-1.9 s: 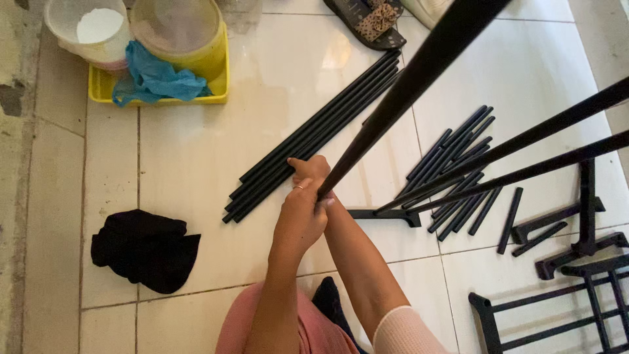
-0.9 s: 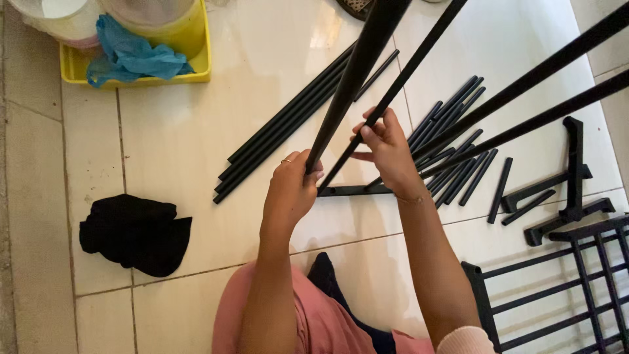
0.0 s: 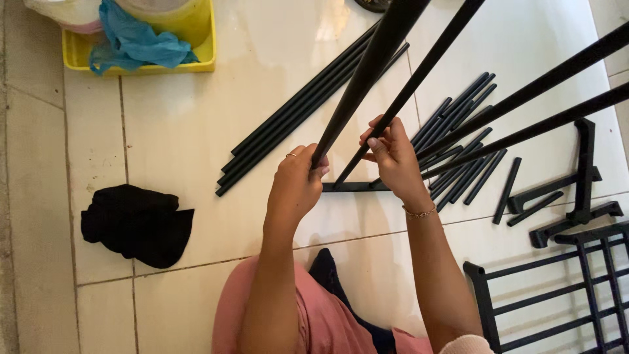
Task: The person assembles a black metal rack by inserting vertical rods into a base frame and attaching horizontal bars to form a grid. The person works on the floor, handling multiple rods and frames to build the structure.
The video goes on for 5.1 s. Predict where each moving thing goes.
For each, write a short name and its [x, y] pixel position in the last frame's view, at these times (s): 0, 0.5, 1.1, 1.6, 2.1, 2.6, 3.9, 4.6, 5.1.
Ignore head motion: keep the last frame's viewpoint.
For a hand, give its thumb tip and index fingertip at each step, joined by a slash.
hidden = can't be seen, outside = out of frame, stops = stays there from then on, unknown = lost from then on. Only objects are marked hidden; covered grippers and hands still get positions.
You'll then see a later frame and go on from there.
black rack frame with rods: [408, 143] [418, 142] [448, 138] [431, 207] [481, 306] [365, 121] [378, 81] [400, 112] [421, 126]
long black rod: [403, 96] [425, 96] [451, 92] [393, 115] [447, 282] [326, 90] [322, 69] [378, 87] [396, 120]
black plastic connector bar: [552, 187] [552, 187] [552, 187] [552, 187] [552, 187] [552, 187] [575, 207] outside hidden
right hand: [369, 138]/[369, 125] [364, 164]/[362, 153] [354, 192]/[349, 181] [330, 199]/[338, 185] [489, 241]/[503, 232] [459, 242]/[462, 236] [567, 210]/[579, 205] outside unknown

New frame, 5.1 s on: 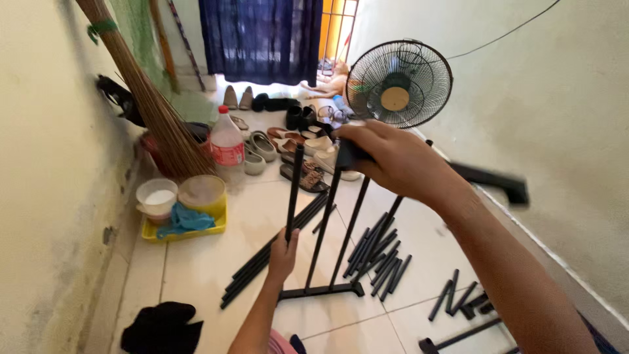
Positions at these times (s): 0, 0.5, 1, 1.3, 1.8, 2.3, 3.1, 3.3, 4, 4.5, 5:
black plastic connector bar: [432, 170] [379, 149] [374, 149] [371, 148] [373, 142] [372, 141] [382, 145] [381, 144] [388, 141] [374, 142] [367, 143]
left hand: [296, 230]/[294, 237] [295, 231]/[294, 237] [298, 219]/[292, 212] [296, 164]/[301, 155] [296, 171]/[297, 150] [294, 170]/[300, 157] [295, 172]/[294, 150] [299, 174]/[297, 151] [297, 173]/[299, 155] [298, 177]/[280, 147] [340, 119]/[327, 91]
right hand: [350, 165]/[340, 131] [289, 166]/[263, 132] [287, 166]/[264, 131] [298, 163]/[265, 118] [295, 162]/[261, 117] [293, 163]/[261, 123] [289, 149]/[274, 129] [292, 147]/[287, 138] [304, 162]/[273, 130] [297, 171]/[272, 126] [293, 154]/[297, 134]

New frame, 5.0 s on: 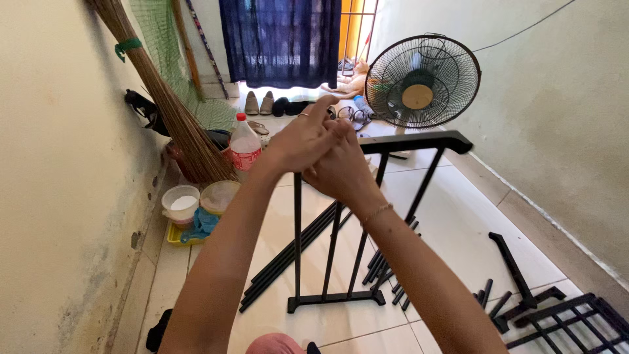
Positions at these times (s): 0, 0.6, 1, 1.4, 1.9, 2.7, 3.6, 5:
black plastic connector bar: [378, 145] [367, 140] [373, 144] [367, 140] [368, 138] [366, 147] [368, 150] [367, 153]
left hand: [349, 122]/[336, 94] [325, 163]/[329, 130] [324, 166]/[334, 134] [323, 163]/[328, 130] [323, 162]/[328, 128] [322, 166]/[329, 139] [320, 166]/[331, 137] [361, 169]/[343, 158]
right hand: [303, 160]/[307, 139] [334, 154]/[331, 145] [335, 156]/[335, 141] [331, 153]/[340, 137] [329, 152]/[327, 139] [388, 167]/[385, 154] [394, 157]/[389, 144] [441, 167]/[450, 145]

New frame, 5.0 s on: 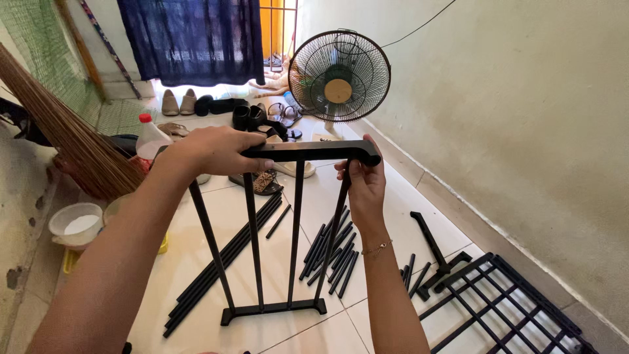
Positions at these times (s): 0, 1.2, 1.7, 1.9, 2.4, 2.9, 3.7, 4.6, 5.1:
black rack frame with rods: [275, 236] [267, 231] [258, 236] [263, 239] [252, 278] outside outside [367, 352] [368, 333]
long black rod: [255, 238] [246, 231] [237, 237] [241, 242] [229, 283] outside outside outside [357, 349]
black plastic connector bar: [280, 151] [249, 169] [237, 188] [242, 191] [184, 294] outside outside outside outside
left hand: [272, 169]/[257, 157] [259, 155]/[245, 145] [255, 146]/[245, 145] [256, 141]/[243, 142] [187, 154]/[191, 161] outside/[158, 331] outside [292, 312]/[282, 296] [279, 293]/[258, 286]
right hand: [354, 161]/[363, 137] [364, 150]/[370, 160] [373, 147]/[381, 151] [370, 143]/[376, 141] [368, 154]/[373, 173] [405, 251]/[398, 267] [546, 333]/[535, 329] outside outside

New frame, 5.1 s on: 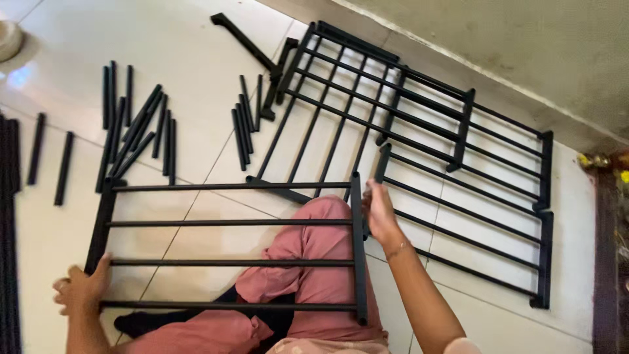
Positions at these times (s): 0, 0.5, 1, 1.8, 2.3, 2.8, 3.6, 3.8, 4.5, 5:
black rack frame with rods: [228, 244] [264, 210] [382, 148] [370, 168] [371, 170] [375, 163] [381, 184] stops
long black rod: [228, 263] [264, 230] [374, 165] [365, 180] [366, 182] [368, 175] [380, 201] stops
black plastic connector bar: [359, 248] [412, 226] [486, 211] [464, 208] [465, 210] [468, 199] [475, 207] stops
left hand: [114, 254]/[79, 269] [139, 216]/[124, 225] [289, 126]/[275, 118] [285, 151]/[269, 147] [275, 152]/[267, 149] [282, 146]/[268, 130] [238, 187]/[228, 175] [194, 228]/[184, 218] [129, 225]/[116, 222] [188, 225]/[177, 206]
right hand: [368, 184]/[366, 188] [399, 224]/[419, 205] [471, 211]/[488, 198] [454, 212]/[470, 198] [455, 211]/[471, 199] [453, 209]/[475, 197] [349, 187]/[348, 177] [294, 192]/[290, 184] [221, 229]/[217, 224] [256, 164]/[253, 158]

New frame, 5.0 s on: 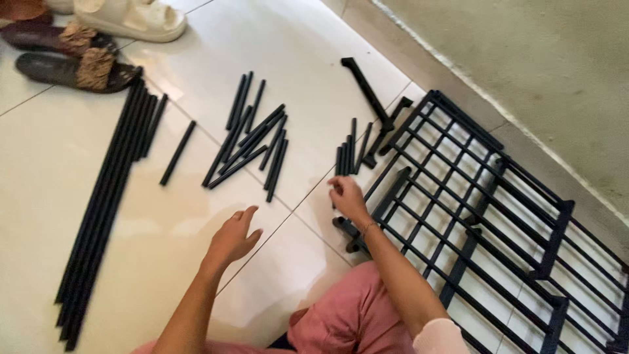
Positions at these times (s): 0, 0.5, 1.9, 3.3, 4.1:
black plastic connector bar: [368, 92] [374, 84] [233, 183] [214, 216] [214, 216]
long black rod: [104, 221] [104, 221] [104, 221] [125, 206] [170, 127]
left hand: [260, 231]/[254, 207] [268, 229]/[263, 209] [206, 191]/[223, 192] [60, 218]/[56, 211] [167, 227]/[166, 209]
right hand: [333, 190]/[333, 183] [380, 135]/[390, 121] [207, 266]/[194, 255] [126, 244]/[131, 236] [163, 183]/[162, 156]

